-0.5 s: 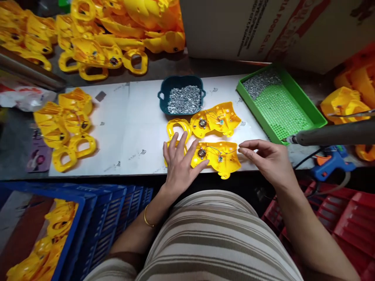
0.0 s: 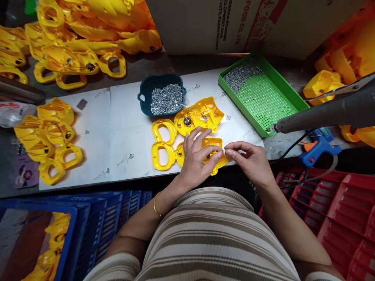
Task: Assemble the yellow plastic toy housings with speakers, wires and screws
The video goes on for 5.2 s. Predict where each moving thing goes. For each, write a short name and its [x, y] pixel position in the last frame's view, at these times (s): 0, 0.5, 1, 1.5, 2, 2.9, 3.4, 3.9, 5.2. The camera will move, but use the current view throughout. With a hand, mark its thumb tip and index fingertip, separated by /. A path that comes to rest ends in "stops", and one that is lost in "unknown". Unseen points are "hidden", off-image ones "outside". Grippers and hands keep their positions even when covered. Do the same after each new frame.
yellow toy housing with loop handle: [192, 155] [193, 155] [192, 154] [191, 156] [190, 163] [186, 177] [186, 176] [185, 174] [190, 161]
left hand: [219, 153]/[220, 153] [217, 155]/[217, 157] [219, 155]/[218, 157] [217, 159]/[218, 161] [211, 161]/[213, 160] [216, 164]/[217, 152] [204, 160]/[208, 144] [210, 156]/[210, 148] [199, 147]/[196, 130]
right hand: [225, 152]/[224, 150] [233, 157]/[229, 146] [225, 162]/[221, 151] [220, 157]/[215, 151] [218, 160]/[212, 154] [214, 161]/[208, 159] [215, 157]/[208, 157] [212, 156]/[206, 156] [186, 106]/[186, 106]

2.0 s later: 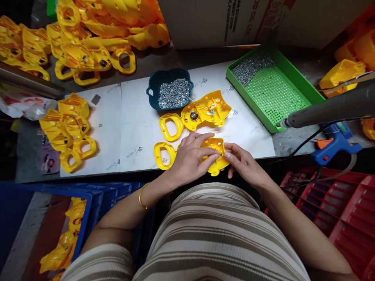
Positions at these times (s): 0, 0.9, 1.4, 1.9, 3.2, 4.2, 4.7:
yellow toy housing with loop handle: [195, 156] [191, 169] [192, 169] [191, 166] [196, 155] stops
left hand: [216, 154]/[218, 154] [221, 158]/[222, 147] [209, 153]/[214, 138] [215, 150]/[216, 142] [205, 141]/[202, 124] [222, 101]/[221, 105] [224, 106]/[220, 110]
right hand: [223, 153]/[218, 148] [220, 154]/[214, 153] [221, 150]/[213, 152] [218, 149]/[211, 150] [192, 100]/[193, 100] [228, 101]/[229, 96] [230, 111]/[228, 106]

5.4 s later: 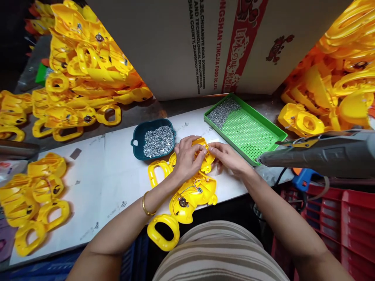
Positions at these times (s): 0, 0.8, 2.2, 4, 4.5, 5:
yellow toy housing with loop handle: [21, 210] [21, 210] [21, 210] [21, 210] [21, 210] [29, 217]
left hand: [204, 150]/[204, 153] [212, 147]/[213, 127] unknown
right hand: [205, 148]/[204, 150] [209, 143]/[205, 132] [303, 221]/[291, 222] unknown

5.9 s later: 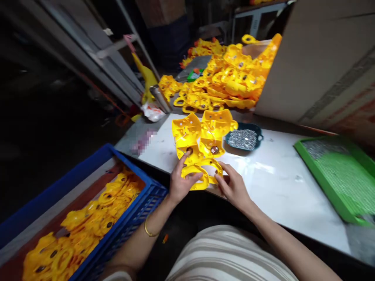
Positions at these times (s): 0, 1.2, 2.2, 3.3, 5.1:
yellow toy housing with loop handle: [213, 144] [307, 195] [321, 198] [320, 197] [313, 200]
yellow toy housing with loop handle: [188, 148] [290, 177] stops
left hand: [202, 172]/[189, 153] [296, 192]/[305, 194] [303, 195]/[306, 189] [310, 185]/[308, 185] [287, 193]/[295, 177]
right hand: [215, 175]/[213, 164] [313, 216]/[309, 206] [319, 196]/[314, 193] [312, 197]/[316, 186] unknown

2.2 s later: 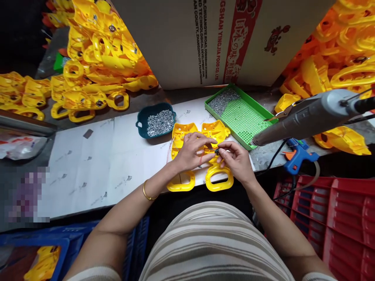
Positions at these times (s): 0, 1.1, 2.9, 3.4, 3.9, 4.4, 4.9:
left hand: [214, 154]/[214, 147] [212, 144]/[213, 144] [207, 158]/[208, 141] [208, 156]/[209, 141] [208, 158]/[209, 141] stops

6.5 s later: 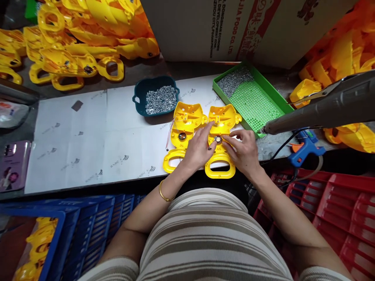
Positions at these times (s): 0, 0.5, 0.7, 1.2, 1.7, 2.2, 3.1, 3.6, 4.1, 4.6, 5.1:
yellow toy housing with loop handle: [183, 134] [183, 134] [183, 134] [183, 134] [183, 134] [183, 134] [183, 134] [183, 134] [183, 134] [185, 138] [187, 143]
left hand: [214, 142]/[215, 123] [215, 143]/[214, 123] [215, 143]/[215, 123] [213, 145]/[216, 126] [215, 139]/[216, 136] [215, 140]/[216, 138] [217, 163]/[208, 155] [216, 162]/[210, 160] [217, 162]/[210, 160] [185, 162]/[177, 148] [183, 154]/[181, 146]
right hand: [225, 142]/[221, 137] [223, 140]/[220, 140] [222, 141]/[220, 141] [219, 147]/[216, 147] [223, 148]/[220, 146] [225, 145]/[222, 142] [223, 151]/[220, 150] [223, 151]/[221, 151] [225, 164]/[217, 150] [205, 152]/[200, 143] [186, 143]/[190, 146]

